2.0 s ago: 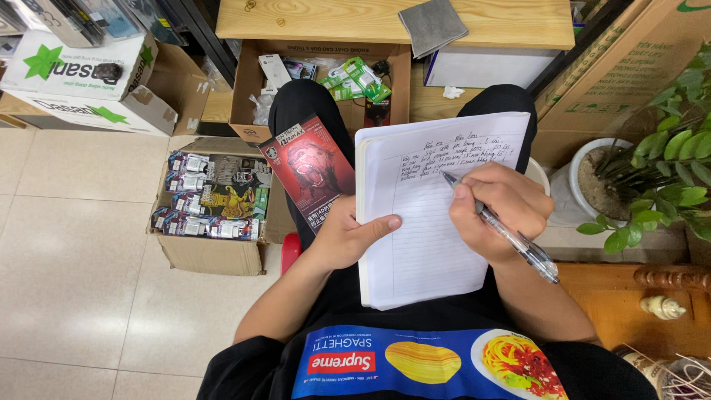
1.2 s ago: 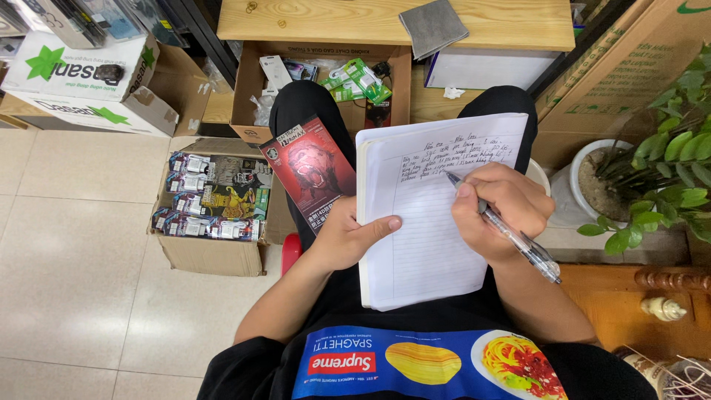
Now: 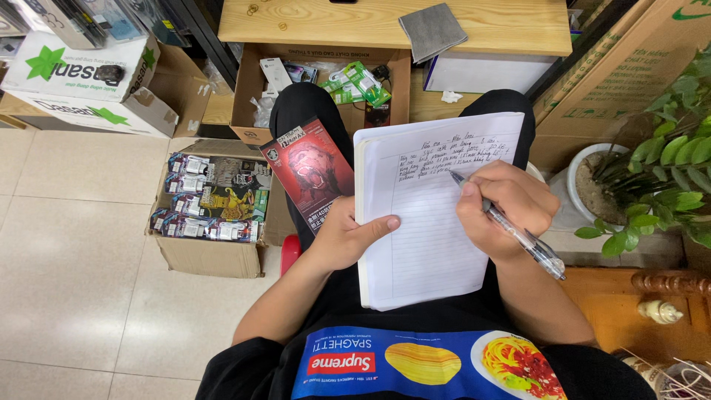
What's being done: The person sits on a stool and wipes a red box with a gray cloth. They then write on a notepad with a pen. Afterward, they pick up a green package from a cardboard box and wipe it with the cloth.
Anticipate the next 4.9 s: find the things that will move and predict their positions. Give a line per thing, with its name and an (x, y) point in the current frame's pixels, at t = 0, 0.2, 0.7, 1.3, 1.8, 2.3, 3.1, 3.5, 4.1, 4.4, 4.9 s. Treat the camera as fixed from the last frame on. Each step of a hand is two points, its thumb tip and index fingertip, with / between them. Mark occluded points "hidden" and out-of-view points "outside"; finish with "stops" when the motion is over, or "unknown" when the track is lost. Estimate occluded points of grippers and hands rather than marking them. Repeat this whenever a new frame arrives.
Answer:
clear black pen: (509, 226) (509, 226) (511, 226) (522, 224) (517, 222) (518, 224) (522, 224) (522, 225) (531, 225) stops
right hand: (466, 179)/(475, 202) (468, 178)/(476, 204) (471, 179)/(478, 204) (479, 179)/(487, 201) (477, 176)/(484, 199) (481, 174)/(486, 198) (486, 175)/(491, 200) (487, 175)/(492, 205) (497, 176)/(499, 202) stops

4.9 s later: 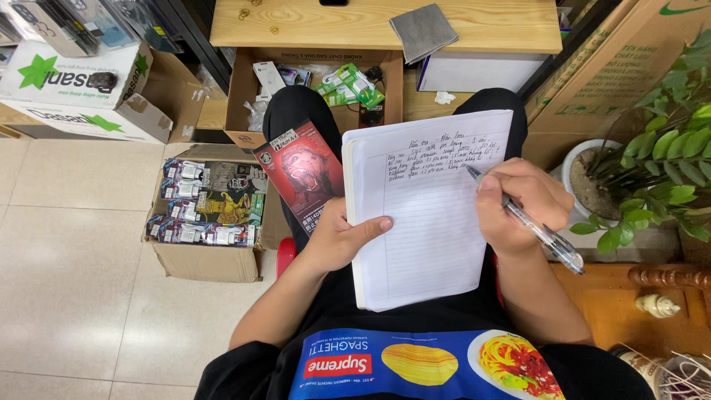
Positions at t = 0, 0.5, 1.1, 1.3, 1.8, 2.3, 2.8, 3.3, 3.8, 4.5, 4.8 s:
white lined notepad: (423, 210) (422, 210) (423, 211) (422, 211) (422, 211) (421, 211) (419, 209) (408, 197) (398, 79) (504, 43) (503, 42)
clear black pen: (526, 220) (532, 221) (532, 221) (526, 221) (529, 218) (530, 218) (578, 212) (499, 188) (487, 136) (537, 73) (524, 47)
red gorilla-print box: (302, 176) (302, 176) (302, 176) (302, 176) (302, 176) (302, 176) (302, 176) (302, 176) (302, 176) (315, 187) (316, 189)
left hand: (401, 220)/(398, 223) (398, 218)/(394, 224) (400, 220)/(395, 226) (400, 220)/(395, 225) (398, 221)/(395, 225) (399, 219)/(395, 225) (389, 218)/(396, 200) (386, 197)/(382, 194) (365, 101)/(349, 68) (294, 193)/(284, 187) (293, 191)/(293, 197)
right hand: (489, 173)/(494, 198) (496, 172)/(500, 199) (491, 175)/(498, 199) (488, 174)/(495, 200) (498, 170)/(502, 196) (497, 168)/(498, 195) (557, 182)/(577, 178) (463, 171)/(489, 171) (449, 134)/(457, 130) (525, 73)/(535, 73) (523, 57)/(534, 40)

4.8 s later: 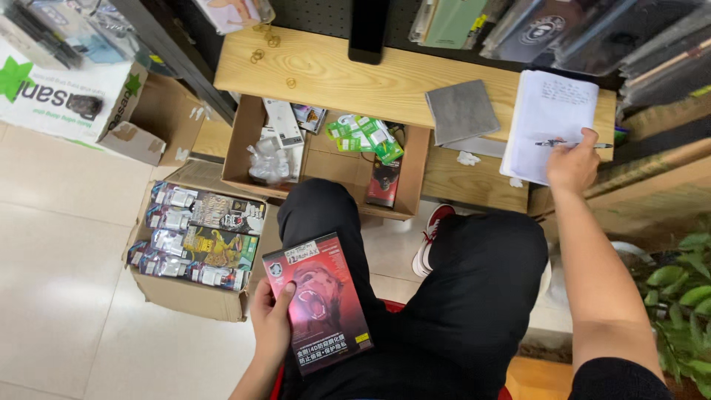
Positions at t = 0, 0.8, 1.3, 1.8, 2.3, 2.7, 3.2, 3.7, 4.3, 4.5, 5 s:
clear black pen: (572, 143) (543, 128) stops
red gorilla-print box: (317, 302) (263, 307) (185, 310) (125, 252) (152, 221) (160, 217) stops
left hand: (290, 290)/(289, 293) (243, 298)/(246, 294) (170, 316)/(167, 318) (127, 270)/(123, 273) (167, 235)/(168, 245) (181, 236)/(184, 244) (219, 260)/(215, 261) (304, 271)/(303, 266) (340, 212)/(327, 207) (335, 214)/(318, 215) (328, 257)/(312, 247)
right hand: (568, 153)/(585, 137) (382, 92)/(373, 62) (361, 108)/(362, 95) (353, 132)/(365, 103) (349, 132)/(361, 102) (346, 131)/(359, 101) (347, 130)/(359, 100) (370, 160)/(372, 142) (481, 235)/(490, 223) (489, 238)/(495, 229) (474, 278)/(481, 269)

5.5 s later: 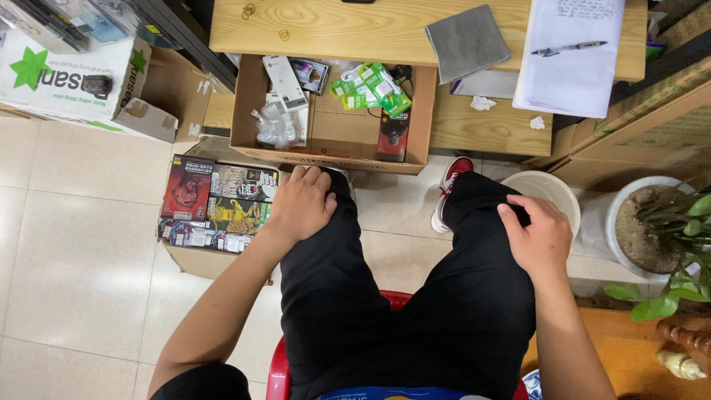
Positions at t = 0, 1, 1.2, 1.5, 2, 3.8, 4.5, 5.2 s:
small dark phone-print box: (309, 76) (309, 76) (309, 76) (309, 76) (309, 76) hidden (362, 123) (362, 115)
left hand: (336, 204)/(324, 196) (329, 203)/(308, 192) (331, 204)/(312, 194) (331, 205)/(316, 194) (331, 205)/(315, 194) (304, 84)/(299, 83) (343, 149)/(341, 136) (383, 104)/(378, 103)

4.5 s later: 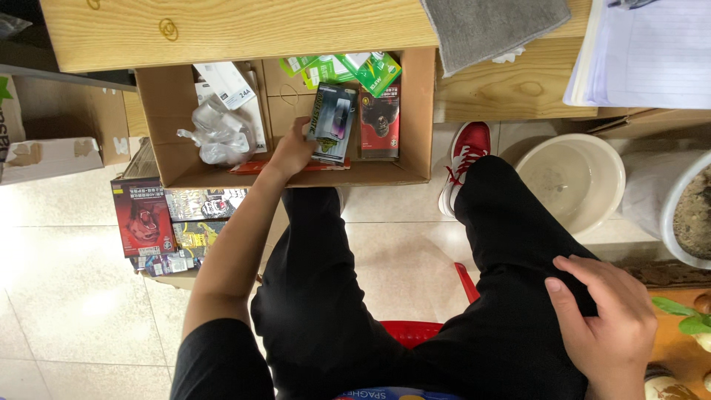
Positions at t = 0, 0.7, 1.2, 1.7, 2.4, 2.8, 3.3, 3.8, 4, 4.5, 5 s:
green blister package with white back: (372, 71) (376, 74) (369, 68) (277, 154) (298, 149) (300, 141) (270, 135) (430, 219) (568, 263) (562, 237) (582, 213)
flat orange package: (311, 167) (311, 167) (311, 167) (311, 167) (311, 167) (309, 152) (323, 160) (303, 165) (303, 165) (303, 165) (285, 148)
red plastic stool: (409, 332) (409, 332) (409, 332) (409, 332) (409, 332) (409, 332) (409, 332) (408, 320) (409, 308) (413, 307) (412, 331)
left hand: (314, 147)/(310, 124) (359, 76)/(351, 71) (349, 54)/(346, 48) (259, 178)/(282, 157) (290, 166)/(312, 141) (291, 157)/(298, 151) (266, 158)/(260, 147) (426, 270)/(395, 252) (541, 290)/(523, 269) (525, 254)/(526, 239) (531, 233)/(531, 221)
right hand: (554, 279)/(558, 268) (556, 284)/(561, 269) (554, 284)/(558, 270) (529, 287)/(535, 276) (543, 279)/(547, 265) (541, 277)/(544, 265) (534, 273)/(545, 265) (388, 312)/(383, 286) (380, 289)/(382, 274) (381, 238)/(382, 234) (343, 152)/(352, 118)

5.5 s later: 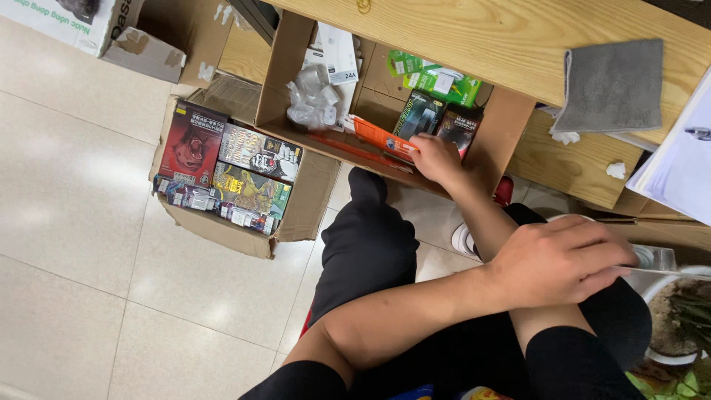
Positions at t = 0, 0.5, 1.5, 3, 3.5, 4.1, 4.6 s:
gray cloth: (611, 87) (611, 87) (611, 87) (632, 130) (646, 163) (627, 220) (637, 207)
green blister package with white back: (658, 264) (661, 253) (569, 124) (544, 141) (638, 135) (625, 149) (619, 130)
flat orange package: (383, 138) (339, 143) hidden hidden hidden hidden hidden
left hand: (621, 262)/(624, 261) (625, 256)/(622, 251) (562, 126)/(556, 88) (558, 125)/(561, 84) (606, 194)/(633, 117) (601, 211)/(635, 143) (591, 202)/(605, 141)
right hand: (415, 155)/(420, 158) (368, 158)/(364, 155) (563, 169)/(589, 132) (597, 180)/(635, 155) (687, 188)/(650, 154) (622, 207)/(603, 180) (629, 202)/(588, 175)

